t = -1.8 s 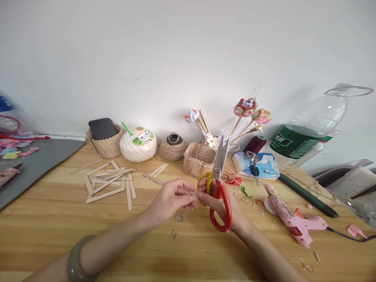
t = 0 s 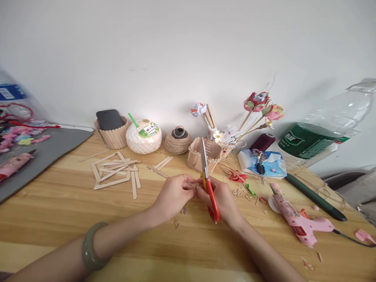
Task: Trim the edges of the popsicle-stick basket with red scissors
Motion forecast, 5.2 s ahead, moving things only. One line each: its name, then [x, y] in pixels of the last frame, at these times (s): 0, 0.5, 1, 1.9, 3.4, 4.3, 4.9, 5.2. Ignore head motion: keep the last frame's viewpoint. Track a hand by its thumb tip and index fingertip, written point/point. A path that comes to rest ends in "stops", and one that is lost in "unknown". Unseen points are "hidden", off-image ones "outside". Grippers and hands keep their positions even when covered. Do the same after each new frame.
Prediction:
scissors with red and yellow handles: [207, 182] [208, 182] [204, 183] [210, 181] [204, 185] [208, 182] [211, 185] [223, 178]
right hand: [199, 189]/[197, 191] [199, 189]/[200, 195] [200, 190]/[200, 194] [202, 191]/[199, 193] [200, 190]/[202, 194] [202, 193]/[203, 196] [204, 195]/[205, 198] [209, 188]/[211, 192]

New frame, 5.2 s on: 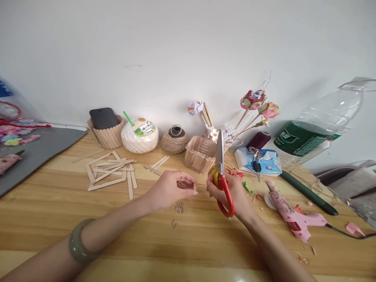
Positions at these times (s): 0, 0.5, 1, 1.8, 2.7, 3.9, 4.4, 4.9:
scissors with red and yellow handles: [221, 176] [206, 186] [204, 188] [211, 183] [217, 179] [265, 156] [264, 155] [272, 157]
small piece of wooden stick: [194, 187] [195, 187] [196, 189] [196, 192] [196, 195] [189, 183] [188, 177] [182, 165]
left hand: [196, 194]/[197, 186] [192, 191]/[200, 188] [192, 193]/[198, 191] [195, 200]/[198, 192] [196, 204]/[197, 193] [192, 179]/[187, 181] [189, 179]/[190, 175] [184, 165]/[182, 167]
right hand: [207, 186]/[209, 190] [201, 193]/[201, 198] [200, 194]/[201, 197] [201, 197]/[203, 197] [204, 196]/[207, 198] [246, 164]/[252, 169] [249, 164]/[248, 162] [253, 163]/[252, 164]

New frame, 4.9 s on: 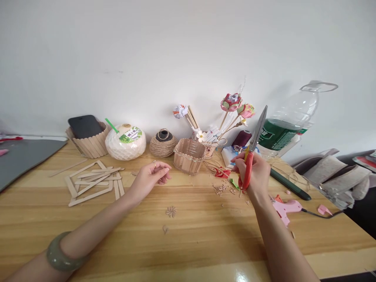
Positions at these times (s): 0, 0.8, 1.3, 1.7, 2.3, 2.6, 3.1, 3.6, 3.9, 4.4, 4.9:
scissors with red and yellow handles: [250, 154] [237, 158] [213, 162] [230, 157] [222, 163] [222, 163] [235, 157] [222, 162] [225, 167] [216, 167] [211, 170]
popsicle-stick basket with twine trim: [190, 156] [190, 156] [189, 156] [194, 168] [189, 168] [189, 166] [195, 168] [183, 164] [182, 163] [182, 158] [185, 156]
small piece of wooden stick: [169, 168] [160, 159] [162, 161] [165, 165] [165, 178] [166, 177] [180, 188] [174, 183] [172, 179] [171, 178] [162, 162]
left hand: [171, 168]/[170, 170] [160, 158]/[161, 162] [163, 162]/[164, 163] [165, 165]/[167, 166] [166, 166]/[165, 171] [168, 170]/[166, 172] [181, 188]/[177, 188] [174, 183]/[174, 185] [172, 179]/[173, 181] [170, 178]/[173, 180] [162, 163]/[162, 163]
right hand: [236, 160]/[235, 161] [217, 162]/[220, 163] [199, 167]/[202, 160] [216, 158]/[216, 160] [207, 165]/[209, 161] [205, 165]/[208, 159] [215, 159]/[216, 156] [206, 166]/[208, 159] [204, 169]/[205, 165] [201, 169]/[203, 161] [196, 176]/[196, 167]

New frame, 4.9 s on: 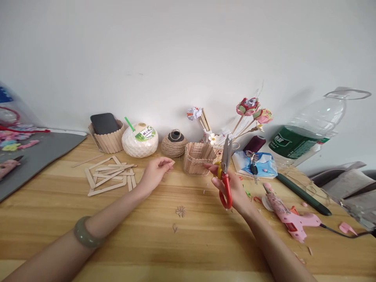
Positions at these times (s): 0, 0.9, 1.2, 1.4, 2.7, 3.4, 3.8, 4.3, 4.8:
scissors with red and yellow handles: [224, 174] [215, 186] [212, 189] [207, 192] [203, 195] [206, 194] [207, 195] [207, 195] [209, 190]
small piece of wooden stick: [174, 162] [189, 178] [190, 178] [190, 178] [190, 175] [188, 175] [187, 174] [187, 172] [187, 170]
left hand: [174, 164]/[174, 163] [190, 176]/[188, 176] [192, 177]/[189, 176] [191, 176]/[189, 174] [189, 174]/[187, 179] [188, 174]/[187, 176] [187, 174]/[186, 175] [187, 173]/[186, 173] [186, 169]/[182, 169]
right hand: [210, 179]/[208, 170] [200, 192]/[204, 187] [196, 194]/[199, 192] [192, 198]/[196, 198] [193, 201]/[192, 199] [195, 200]/[205, 205] [193, 199]/[206, 204] [192, 197]/[208, 201] [199, 192]/[206, 204]

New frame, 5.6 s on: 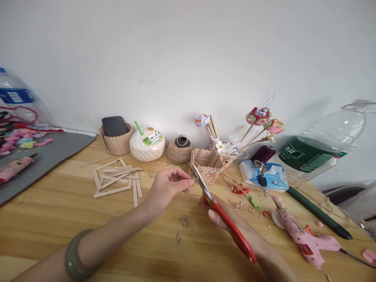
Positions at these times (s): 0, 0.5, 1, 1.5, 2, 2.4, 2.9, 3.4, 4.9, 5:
scissors with red and yellow handles: [214, 205] [215, 206] [215, 206] [215, 206] [215, 205] [214, 205] [214, 206] [240, 190] [217, 205] [216, 203]
small piece of wooden stick: [195, 181] [195, 181] [195, 181] [194, 179] [193, 176] [192, 175] [192, 175] [186, 168] [200, 204] [201, 204]
left hand: [195, 181]/[190, 181] [194, 182]/[189, 182] [195, 181]/[189, 181] [193, 179]/[190, 179] [192, 176]/[187, 176] [191, 175]/[187, 174] [191, 175]/[187, 174] [185, 167]/[183, 167] [202, 205]/[200, 205] [201, 204]/[200, 204]
right hand: [206, 211]/[202, 210] [206, 213]/[202, 211] [206, 212]/[208, 217] [206, 211]/[213, 220] [204, 208]/[217, 215] [202, 207]/[216, 215] [199, 210]/[216, 215] [234, 186]/[224, 197] [202, 207]/[207, 202] [202, 208]/[207, 203]

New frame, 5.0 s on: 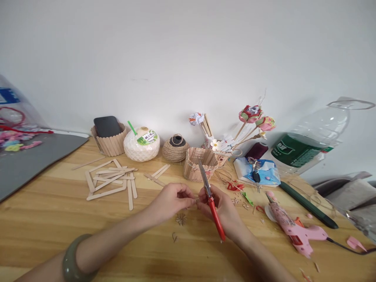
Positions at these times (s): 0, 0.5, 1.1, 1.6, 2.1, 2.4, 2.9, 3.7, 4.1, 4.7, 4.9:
small piece of wooden stick: [196, 201] [196, 203] [196, 202] [198, 203] [197, 203] [198, 203] [197, 203] [198, 203] [199, 204] [191, 185] [189, 179]
left hand: [196, 202]/[195, 202] [196, 205]/[196, 202] [197, 205]/[195, 204] [197, 206]/[193, 205] [196, 204]/[194, 205] [197, 205]/[194, 205] [197, 205]/[194, 206] [197, 205]/[194, 206] [197, 205]/[195, 206] [191, 183]/[188, 181] [188, 178]/[187, 180]
right hand: [198, 206]/[202, 200] [197, 203]/[202, 197] [199, 205]/[205, 199] [200, 205]/[204, 199] [198, 202]/[202, 198] [197, 201]/[203, 196] [196, 203]/[203, 197] [200, 201]/[204, 195] [199, 202]/[204, 196] [201, 200]/[203, 202] [197, 210]/[200, 213]

